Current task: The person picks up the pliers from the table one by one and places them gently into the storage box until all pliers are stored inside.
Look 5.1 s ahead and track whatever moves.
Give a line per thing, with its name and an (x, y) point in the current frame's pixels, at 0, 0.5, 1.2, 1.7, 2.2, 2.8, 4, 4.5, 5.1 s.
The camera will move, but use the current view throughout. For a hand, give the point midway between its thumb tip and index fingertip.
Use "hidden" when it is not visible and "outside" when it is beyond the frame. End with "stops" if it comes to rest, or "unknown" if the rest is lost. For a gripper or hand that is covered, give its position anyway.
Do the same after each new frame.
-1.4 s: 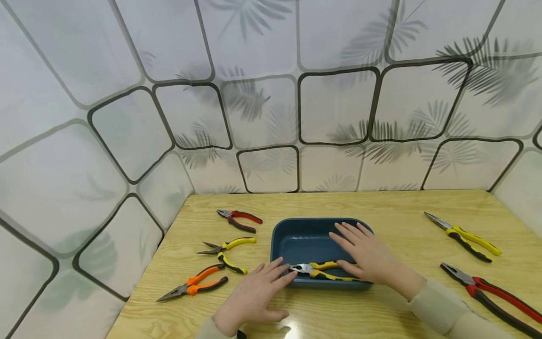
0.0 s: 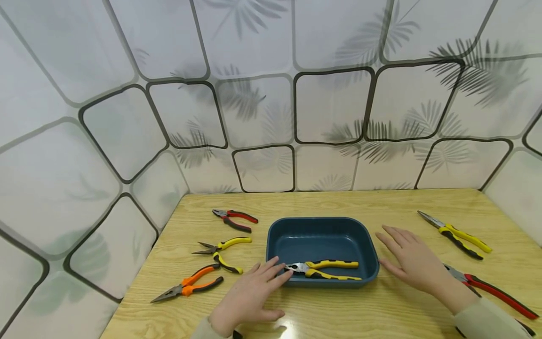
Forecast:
right hand: (375, 246) (389, 248) (408, 260) (424, 276) (438, 281) (459, 287) (469, 286) stops

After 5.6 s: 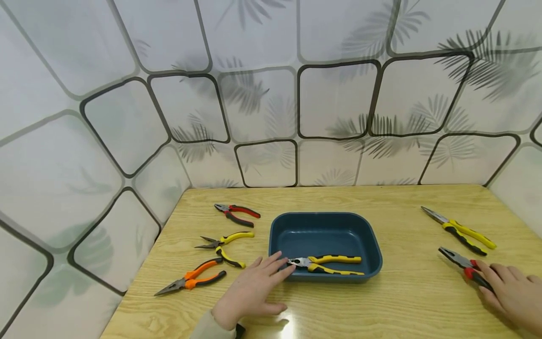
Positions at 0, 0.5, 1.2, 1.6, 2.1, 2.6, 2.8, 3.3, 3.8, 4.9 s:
large red and black combination pliers: (474, 272) (467, 269) (455, 265) (448, 262) (435, 256) (421, 249) (414, 246) (400, 245) (388, 241) (360, 234)
right hand: (473, 268) (464, 268) (454, 269) (449, 264) (437, 258) (422, 250) (415, 247) (401, 244) (389, 240) (362, 235)

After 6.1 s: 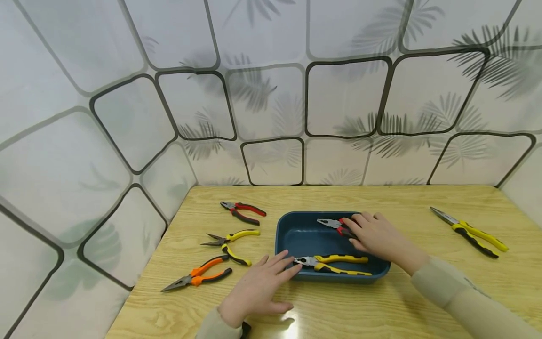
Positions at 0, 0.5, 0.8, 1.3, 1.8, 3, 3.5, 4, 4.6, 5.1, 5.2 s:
large red and black combination pliers: (346, 228) (343, 231) (340, 233) (335, 233) (330, 235) (329, 238) (330, 238) (334, 239) stops
right hand: (345, 230) (341, 233) (340, 235) (335, 235) (329, 238) (330, 242) (330, 243) (332, 234) (338, 232) (341, 234) (342, 233)

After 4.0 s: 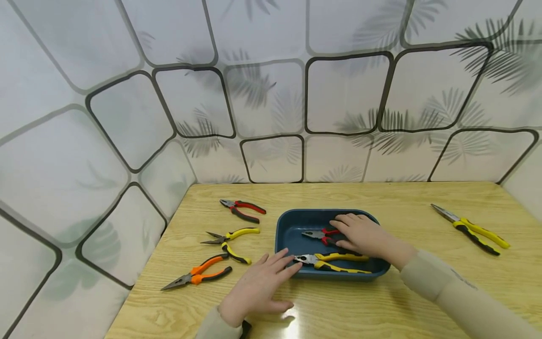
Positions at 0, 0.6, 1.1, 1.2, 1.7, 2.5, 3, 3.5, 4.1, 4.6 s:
right hand: (332, 233) (338, 231) (341, 232) (342, 232) (343, 234) (353, 226) (364, 221) (376, 218) (388, 217) (399, 217)

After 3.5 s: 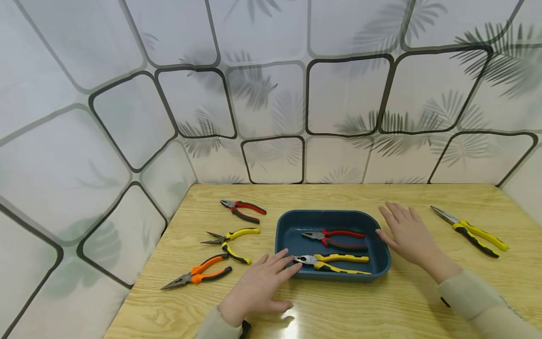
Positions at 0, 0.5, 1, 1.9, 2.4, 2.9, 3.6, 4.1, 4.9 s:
right hand: (376, 219) (388, 218) (399, 218) (428, 217) (440, 216) (454, 220) (460, 226) (462, 231) (465, 235)

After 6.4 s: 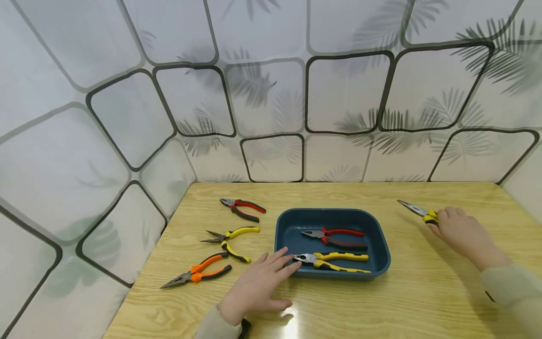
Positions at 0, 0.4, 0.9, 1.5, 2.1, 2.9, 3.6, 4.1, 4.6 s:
large yellow and black long-nose pliers: (434, 218) (428, 217) (408, 216) (383, 220) (358, 225) (338, 225) (337, 231) stops
right hand: (436, 225) (427, 223) (409, 222) (382, 222) (356, 225) (337, 227) (336, 234) stops

